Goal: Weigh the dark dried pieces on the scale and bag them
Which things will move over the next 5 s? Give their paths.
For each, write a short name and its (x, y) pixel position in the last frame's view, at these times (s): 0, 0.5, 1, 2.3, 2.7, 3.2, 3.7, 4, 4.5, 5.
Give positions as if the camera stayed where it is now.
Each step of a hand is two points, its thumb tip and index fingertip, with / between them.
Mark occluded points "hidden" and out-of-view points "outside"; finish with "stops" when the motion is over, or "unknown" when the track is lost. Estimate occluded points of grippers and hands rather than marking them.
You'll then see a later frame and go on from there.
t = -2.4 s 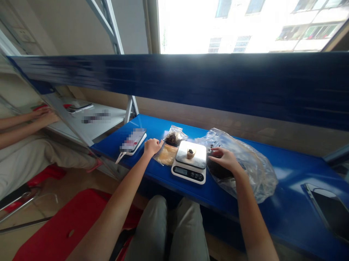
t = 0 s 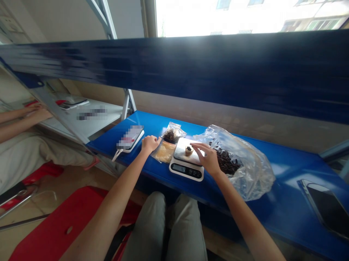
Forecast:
right hand: (195, 148)/(189, 145) (196, 148)/(189, 144) (198, 147)/(195, 139) (200, 145)/(201, 137) (212, 151)/(212, 148) (214, 150)/(216, 147) (215, 151)/(216, 147) (216, 150)/(215, 147) (214, 147)/(212, 143) (210, 151)/(210, 147)

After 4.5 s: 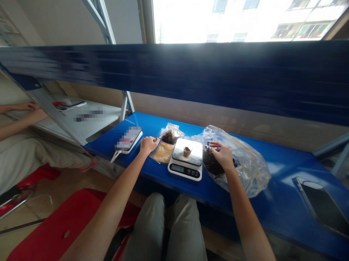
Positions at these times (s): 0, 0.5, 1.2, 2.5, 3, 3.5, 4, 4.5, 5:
right hand: (212, 147)/(210, 143) (208, 151)/(208, 147) (207, 151)/(209, 145) (206, 152)/(205, 149) (204, 156)/(204, 152) (204, 155)/(203, 151) (207, 156)/(206, 153) (206, 156)/(207, 150) (205, 156)/(205, 150)

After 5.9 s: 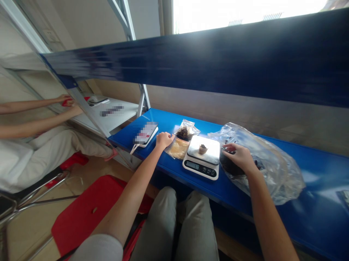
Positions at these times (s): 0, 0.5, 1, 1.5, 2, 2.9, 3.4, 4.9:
dark dried piece: hidden hidden hidden hidden (222, 151) (222, 142) (205, 144) (204, 144)
right hand: (224, 151)/(223, 148) (222, 155)/(222, 148) (224, 154)/(221, 150) (226, 150)/(224, 147) (224, 151)/(223, 151) (223, 141)/(223, 142) (208, 144)/(207, 144) (208, 144)/(207, 137)

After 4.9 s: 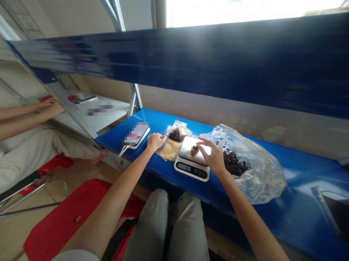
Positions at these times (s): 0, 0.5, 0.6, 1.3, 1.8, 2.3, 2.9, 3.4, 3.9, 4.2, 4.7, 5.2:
right hand: (200, 146)/(198, 138) (195, 150)/(196, 143) (195, 151)/(195, 143) (207, 143)/(206, 140) (215, 150)/(215, 146) (212, 150)/(215, 139) (212, 150)/(213, 140) (213, 150)/(214, 140) (212, 155)/(211, 144) (214, 154)/(211, 145) (216, 152)/(212, 144) (217, 144)/(216, 143)

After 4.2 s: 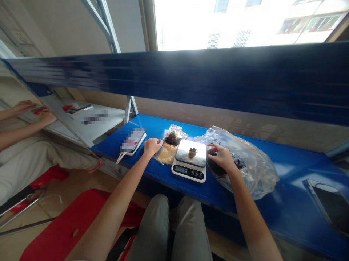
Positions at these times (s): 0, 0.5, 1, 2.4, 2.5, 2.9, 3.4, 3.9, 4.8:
dark dried piece: hidden hidden (212, 144) (191, 148) (191, 148) (189, 150) hidden hidden hidden
right hand: (210, 155)/(207, 147) (212, 152)/(208, 145) (212, 145)/(211, 144) (192, 150)/(192, 149) (192, 150)/(192, 149) (193, 152)/(191, 152) (204, 142)/(202, 141) (212, 152)/(213, 150) (213, 151)/(212, 148)

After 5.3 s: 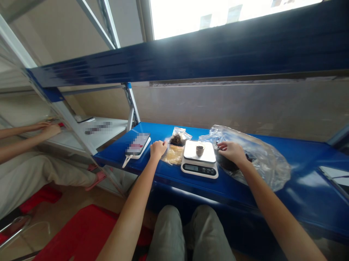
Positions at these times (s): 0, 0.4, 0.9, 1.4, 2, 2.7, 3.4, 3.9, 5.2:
dark dried piece: hidden (219, 145) (211, 139) (201, 143) hidden hidden hidden hidden hidden
right hand: (220, 151)/(218, 148) (221, 147)/(218, 146) (212, 139)/(211, 139) (204, 144)/(201, 142) (208, 141)/(203, 137) (215, 152)/(213, 147) (216, 152)/(214, 143) stops

